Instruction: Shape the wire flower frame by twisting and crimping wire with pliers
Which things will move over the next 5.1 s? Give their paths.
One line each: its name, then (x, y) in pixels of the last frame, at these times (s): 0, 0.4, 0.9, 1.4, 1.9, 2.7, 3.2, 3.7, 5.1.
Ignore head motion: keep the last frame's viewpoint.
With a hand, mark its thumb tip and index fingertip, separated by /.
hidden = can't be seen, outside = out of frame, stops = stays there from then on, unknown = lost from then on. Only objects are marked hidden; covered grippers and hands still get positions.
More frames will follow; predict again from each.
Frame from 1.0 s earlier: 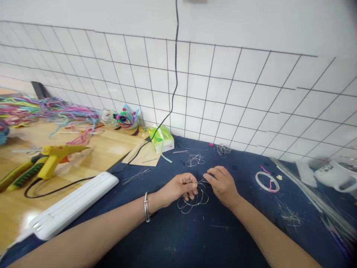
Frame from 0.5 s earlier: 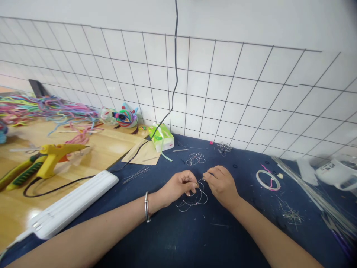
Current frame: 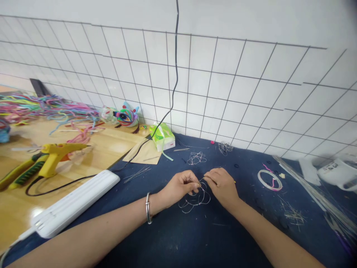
silver wire flower frame: (195, 197) (195, 197) (195, 196) (194, 198) (193, 198) (193, 209) (193, 207) (193, 205) (191, 203)
left hand: (199, 185)/(198, 185) (199, 185)/(198, 185) (198, 184)/(197, 184) (198, 184)/(195, 184) (198, 185)/(198, 185) (199, 195)/(197, 192) (199, 194)/(198, 189) (198, 192)/(198, 188) (198, 189)/(196, 188)
right hand: (207, 177)/(204, 177) (207, 178)/(204, 179) (205, 179)/(203, 181) (204, 178)/(203, 180) (203, 180)/(202, 182) (201, 184)/(199, 186) stops

